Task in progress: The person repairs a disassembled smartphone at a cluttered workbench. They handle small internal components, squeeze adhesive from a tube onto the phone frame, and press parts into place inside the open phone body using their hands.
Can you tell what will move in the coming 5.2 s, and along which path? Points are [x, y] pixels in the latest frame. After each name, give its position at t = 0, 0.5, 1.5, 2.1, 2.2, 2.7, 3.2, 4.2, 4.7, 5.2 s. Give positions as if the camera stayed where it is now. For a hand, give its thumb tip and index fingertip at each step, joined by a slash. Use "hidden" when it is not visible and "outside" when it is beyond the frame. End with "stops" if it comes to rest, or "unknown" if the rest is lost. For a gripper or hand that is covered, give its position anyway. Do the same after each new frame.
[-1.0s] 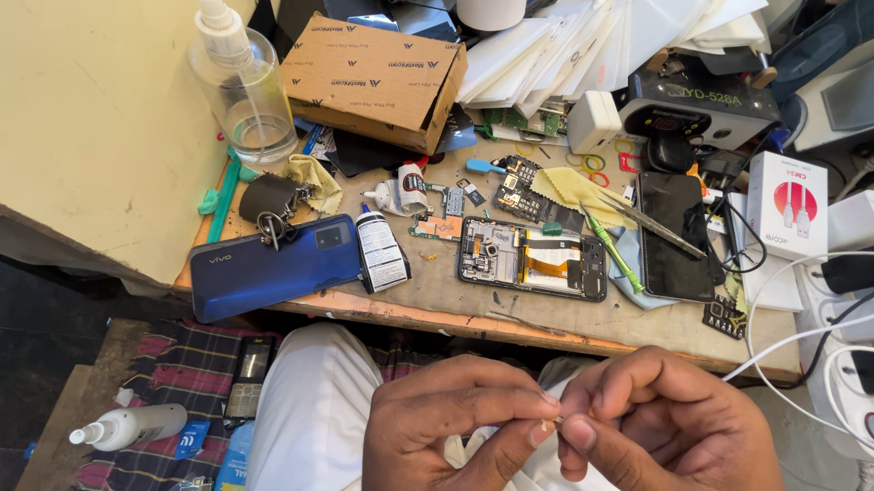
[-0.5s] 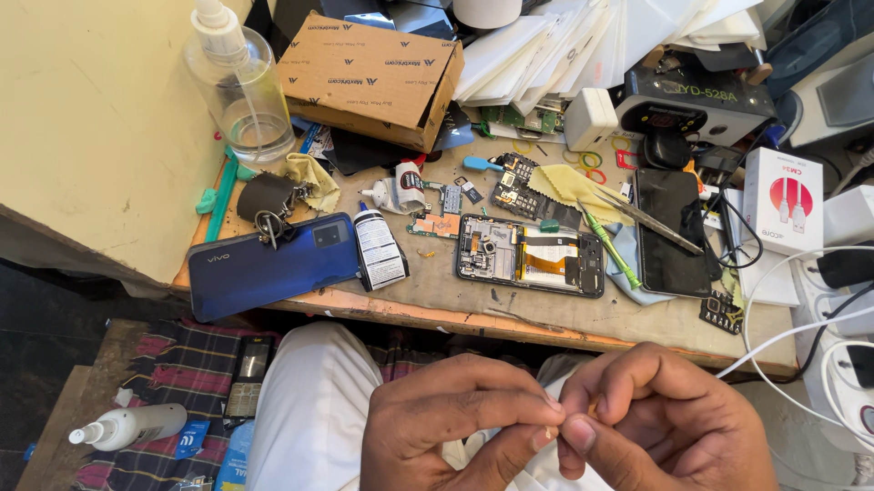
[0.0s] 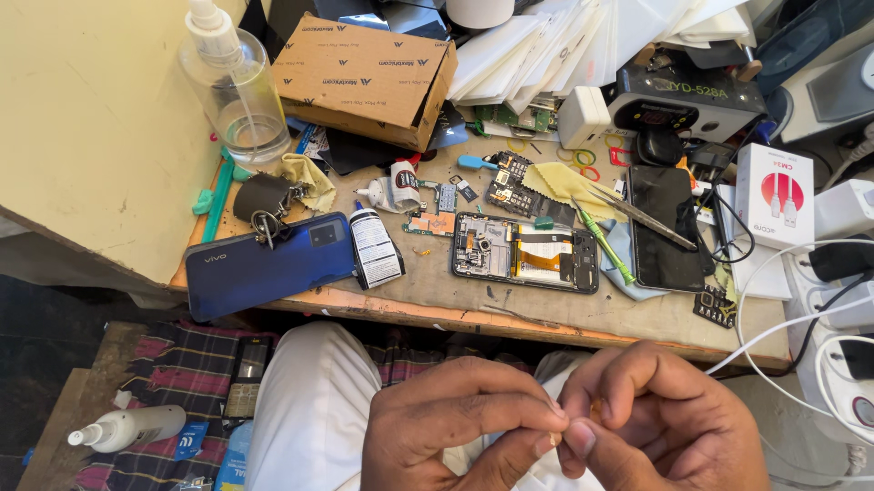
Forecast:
small orange flex cable component: [595, 408] [589, 422] [576, 454] [577, 452] [575, 450] [573, 445] [559, 420] [538, 381] [537, 384] [542, 365]
left hand: [554, 441]/[546, 414] [553, 445]/[550, 418] [563, 461]/[559, 433] [563, 462]/[559, 432] [563, 457]/[558, 430] [563, 456]/[559, 424] [565, 450]/[563, 423] [536, 405]/[532, 399] [528, 400]/[526, 396] [526, 385]/[523, 368]
right hand: [579, 433]/[613, 421] [578, 437]/[608, 423] [587, 456]/[585, 437] [596, 453]/[585, 433] [598, 452]/[587, 430] [576, 454]/[593, 431] [579, 435]/[593, 422] [573, 426]/[561, 393] [550, 407]/[562, 387] [554, 367]/[565, 351]

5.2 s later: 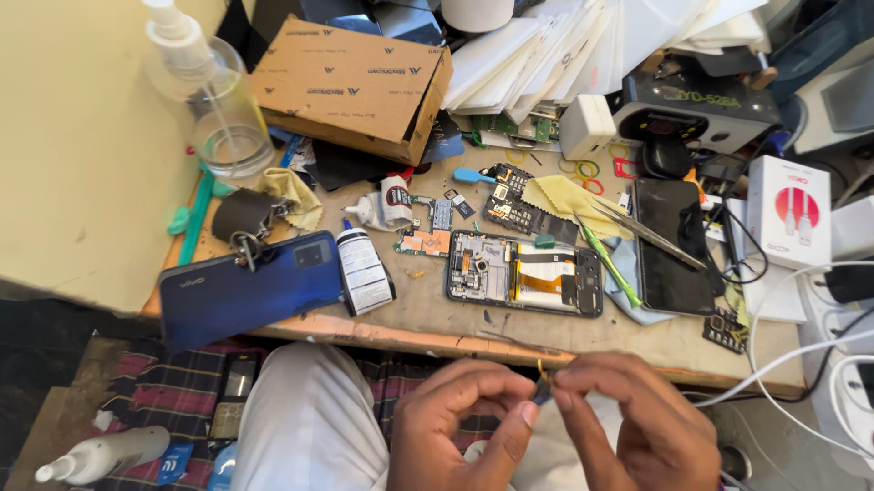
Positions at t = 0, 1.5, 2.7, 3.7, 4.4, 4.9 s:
left hand: [525, 407]/[522, 388] [531, 402]/[517, 383] [517, 402]/[517, 387] [521, 402]/[522, 386] [493, 398]/[504, 372] [494, 383]/[499, 363]
right hand: [555, 388]/[566, 372] [565, 436]/[566, 407] [555, 443]/[557, 421] [551, 442]/[554, 417] [541, 438]/[548, 393] [538, 429]/[545, 392]

